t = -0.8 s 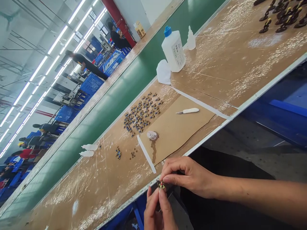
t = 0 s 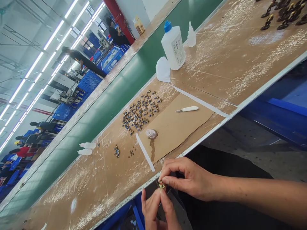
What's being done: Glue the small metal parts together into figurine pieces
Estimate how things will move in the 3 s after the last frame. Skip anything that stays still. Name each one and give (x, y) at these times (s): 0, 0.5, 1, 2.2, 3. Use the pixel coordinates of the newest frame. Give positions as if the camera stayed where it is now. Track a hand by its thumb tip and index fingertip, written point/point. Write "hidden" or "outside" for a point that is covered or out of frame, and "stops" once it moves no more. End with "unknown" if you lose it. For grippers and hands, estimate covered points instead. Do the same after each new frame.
small dark and gold metal figurine: (161, 185) (158, 184) (157, 180) stops
left hand: (165, 188)/(163, 187) (156, 188)/(153, 187) (155, 184)/(157, 183) (154, 183)/(155, 182) (154, 182)/(156, 182)
right hand: (163, 180)/(163, 187) (161, 175)/(161, 184) (162, 175)/(161, 183) (163, 173)/(161, 180) (160, 175)/(160, 180)

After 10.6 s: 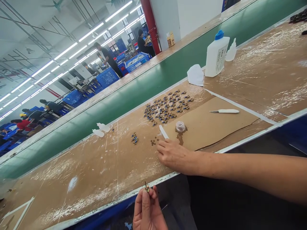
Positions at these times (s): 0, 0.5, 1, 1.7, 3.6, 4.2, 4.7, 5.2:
small dark and gold metal figurine: (147, 188) (147, 189) (147, 189) (148, 190) (146, 182) (173, 127) (181, 119) (182, 119)
right hand: (162, 158)/(163, 160) (159, 157)/(160, 159) (156, 160)/(160, 160) (158, 162)/(160, 167) (178, 164)/(172, 164) (214, 126)/(208, 125) (216, 124)/(209, 125) (219, 122)/(212, 124)

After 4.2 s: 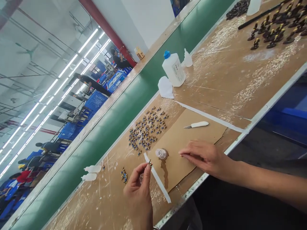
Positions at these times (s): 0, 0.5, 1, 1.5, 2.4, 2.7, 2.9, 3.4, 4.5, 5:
small dark and gold metal figurine: (150, 164) (157, 150) (158, 148) (158, 150) (141, 194) (143, 208) (146, 204) stops
tiny brown metal part: (181, 155) hidden hidden hidden (183, 154) (181, 165) (176, 193) (170, 193) (170, 190) (171, 190)
left hand: (149, 166)/(146, 164) (159, 150)/(156, 150) (159, 148)/(156, 149) (158, 148)/(155, 150) (139, 193)/(135, 193) (141, 212)/(138, 211) (142, 209)/(140, 207) (145, 206)/(143, 206) (145, 203)/(141, 204) (145, 203)/(141, 204)
right hand: (186, 154)/(181, 155) (187, 152)/(182, 153) (188, 150)/(184, 152) (189, 151)/(183, 152) (189, 156)/(183, 154) (189, 167)/(181, 166) (186, 194)/(177, 194) (179, 196)/(171, 195) (179, 194)/(173, 192) (179, 193)/(174, 192)

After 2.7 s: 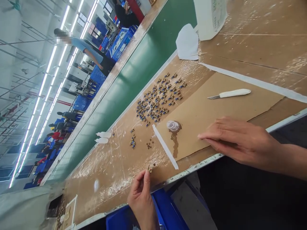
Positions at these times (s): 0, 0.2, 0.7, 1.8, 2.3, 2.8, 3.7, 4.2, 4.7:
small dark and gold metal figurine: (149, 169) (152, 167) (152, 166) (153, 166) (153, 165) (153, 165) (155, 174) (171, 190) (174, 192)
tiny brown metal part: (200, 139) (188, 164) (181, 163) (181, 161) (182, 161) (183, 160) (178, 170) hidden hidden
left hand: (148, 172)/(144, 171) (149, 171)/(147, 169) (152, 169)/(149, 168) (152, 166)/(148, 166) (152, 166)/(148, 166) (152, 166)/(149, 166) (153, 177)/(150, 174) (170, 190)/(163, 181) (171, 192)/(166, 183)
right hand: (210, 142)/(200, 140) (200, 166)/(190, 165) (190, 167)/(182, 165) (191, 165)/(185, 163) (192, 165)/(185, 163) (192, 164)/(185, 163) (187, 172)/(179, 173) (188, 197)/(180, 195) (191, 200)/(182, 197)

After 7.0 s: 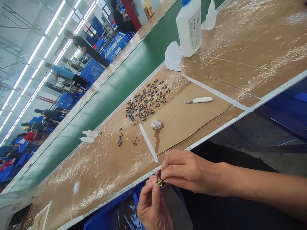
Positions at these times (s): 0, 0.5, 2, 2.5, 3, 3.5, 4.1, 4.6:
small dark and gold metal figurine: (160, 182) (166, 185) (163, 178) (168, 178) (169, 181) (168, 174) (170, 171) (169, 169)
left hand: (157, 186)/(153, 183) (163, 192)/(164, 191) (161, 179)/(160, 175) (168, 180)/(164, 177) (169, 178)/(164, 177) (169, 172)/(163, 170) (171, 171)/(164, 170) (176, 170)/(171, 170)
right hand: (166, 181)/(164, 181) (174, 184)/(168, 184) (167, 180)/(162, 176) (174, 178)/(167, 178) (176, 178)/(169, 179) (171, 172)/(167, 174) (173, 170)/(166, 172) (172, 166)/(174, 170)

